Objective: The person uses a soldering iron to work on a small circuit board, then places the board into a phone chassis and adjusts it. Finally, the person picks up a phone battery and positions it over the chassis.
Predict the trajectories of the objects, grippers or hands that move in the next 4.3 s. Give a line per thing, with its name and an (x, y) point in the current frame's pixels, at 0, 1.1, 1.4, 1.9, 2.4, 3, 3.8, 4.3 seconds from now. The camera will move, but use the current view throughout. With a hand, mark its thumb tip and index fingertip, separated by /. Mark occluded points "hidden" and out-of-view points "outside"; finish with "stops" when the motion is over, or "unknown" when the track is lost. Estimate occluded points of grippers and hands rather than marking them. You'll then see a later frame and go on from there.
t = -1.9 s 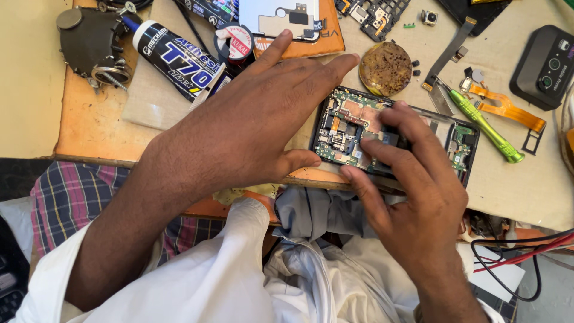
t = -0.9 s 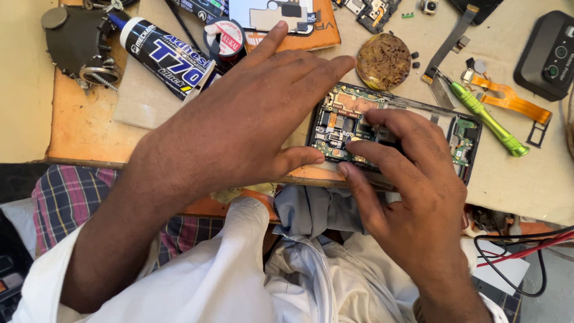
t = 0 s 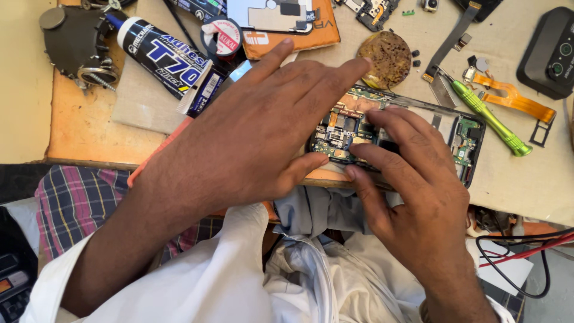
green phone circuit board with copper shields: (352, 127) (355, 125) (354, 124) (353, 123) (355, 122) (355, 121) (357, 123) (366, 124)
left hand: (324, 168)/(361, 56) (331, 162)/(361, 72) (328, 163)/(361, 63) (324, 165)/(359, 57) (326, 163)/(362, 56) (333, 157)/(364, 49) (329, 166)/(358, 53) (335, 165)/(368, 58)
right hand: (351, 172)/(358, 148) (360, 158)/(368, 149) (357, 158)/(364, 149) (356, 157)/(361, 147) (359, 159)/(364, 146) (363, 160)/(375, 144) (372, 156)/(373, 151) (378, 158)/(380, 157)

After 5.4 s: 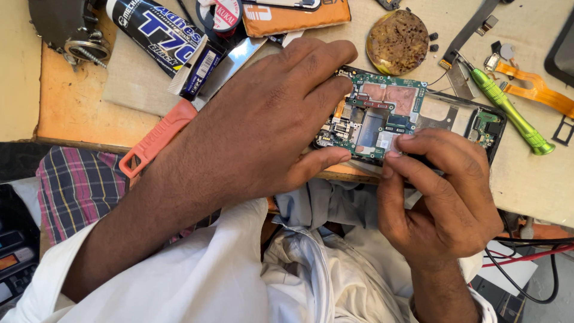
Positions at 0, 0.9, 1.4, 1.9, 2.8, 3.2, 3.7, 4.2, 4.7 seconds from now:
green phone circuit board with copper shields: (378, 118) (376, 115) (369, 116) (366, 115) (361, 115) (357, 116) (368, 119) (378, 118) (363, 119)
left hand: (337, 166)/(345, 88) (338, 167)/(347, 88) (334, 166)/(347, 85) (332, 163)/(341, 85) (329, 163)/(340, 74) (324, 163)/(355, 46) (352, 181)/(378, 96) (359, 180)/(404, 106) (332, 159)/(379, 70)
right hand: (395, 156)/(396, 153) (390, 149)/(396, 153) (381, 156)/(383, 153) (379, 157)/(382, 156) (375, 166)/(382, 148) (375, 175)/(391, 116) (410, 105)/(420, 79) (413, 97)/(422, 79) (399, 126)/(395, 101)

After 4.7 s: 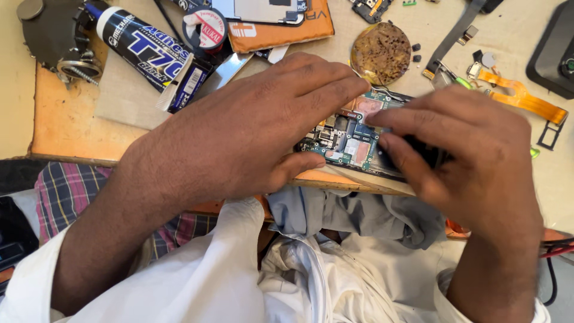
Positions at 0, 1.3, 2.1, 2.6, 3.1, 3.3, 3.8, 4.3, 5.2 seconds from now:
green phone circuit board with copper shields: (350, 128) (347, 122) (355, 123) (430, 151) (342, 124) (341, 117) (353, 112) (349, 115) (346, 119)
left hand: (320, 169)/(362, 81) (311, 172)/(363, 50) (309, 171)/(355, 44) (336, 183)/(348, 122) (315, 182)/(318, 86) (320, 177)/(314, 80) (336, 184)/(325, 76) (329, 177)/(323, 87) (321, 178)/(327, 98)
right hand: (386, 134)/(380, 111) (346, 172)/(382, 92) (351, 171)/(386, 98) (432, 188)/(461, 117) (343, 172)/(368, 105) (341, 163)/(368, 105) (344, 154)/(385, 99) (344, 159)/(384, 105) (344, 170)/(362, 116)

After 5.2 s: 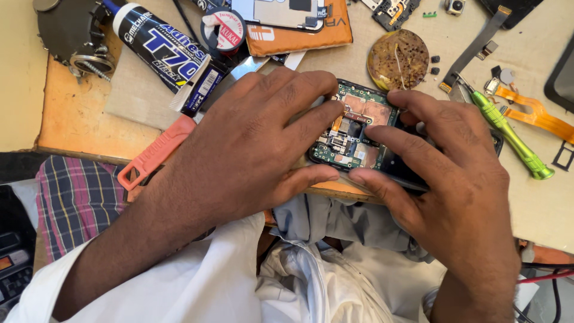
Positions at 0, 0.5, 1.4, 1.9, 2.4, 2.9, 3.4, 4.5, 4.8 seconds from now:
left hand: (329, 186)/(341, 105) (324, 183)/(338, 105) (335, 170)/(339, 94) (337, 170)/(356, 94) (325, 170)/(354, 73) (329, 179)/(349, 94) (337, 170)/(350, 96) (320, 169)/(346, 81) (320, 171)/(345, 85)
right hand: (353, 178)/(375, 126) (358, 177)/(379, 126) (367, 183)/(374, 165) (368, 181)/(375, 175) (391, 169)/(401, 131) (392, 162)/(394, 135) (365, 185)/(387, 176) (394, 161)/(393, 138) (412, 147)/(414, 119)

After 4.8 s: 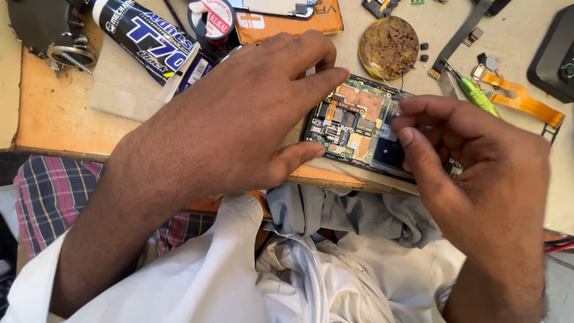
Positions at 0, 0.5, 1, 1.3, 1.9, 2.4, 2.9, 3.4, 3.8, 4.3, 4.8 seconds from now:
left hand: (315, 158)/(338, 71) (323, 163)/(341, 73) (330, 177)/(344, 89) (333, 179)/(351, 108) (332, 172)/(346, 130) (331, 160)/(341, 134) (331, 173)/(345, 132) (334, 171)/(344, 134) (333, 169)/(341, 134) (332, 167)/(345, 129) (318, 159)/(353, 69)
right hand: (403, 132)/(405, 105) (381, 151)/(386, 115) (389, 143)/(407, 103) (401, 136)/(403, 124) (388, 145)/(398, 121) (378, 152)/(387, 126) (384, 152)/(392, 126) (376, 161)/(387, 126) (358, 179)/(385, 121) (349, 167)/(394, 88) (349, 167)/(387, 77)

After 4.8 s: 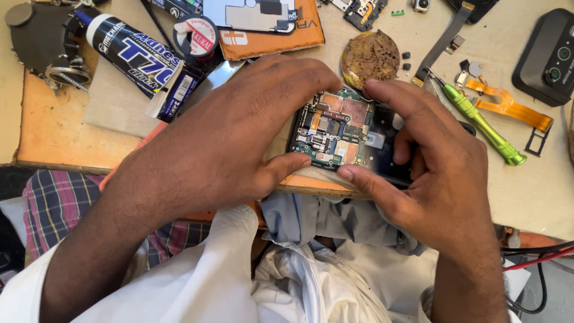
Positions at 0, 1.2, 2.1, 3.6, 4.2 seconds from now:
left hand: (306, 167)/(334, 78) (299, 156)/(332, 75) (304, 158)/(340, 36) (343, 183)/(341, 113) (342, 186)/(333, 114)
right hand: (339, 175)/(370, 85) (350, 168)/(359, 71) (353, 156)/(384, 86) (380, 102)/(384, 88) (380, 110)/(378, 99)

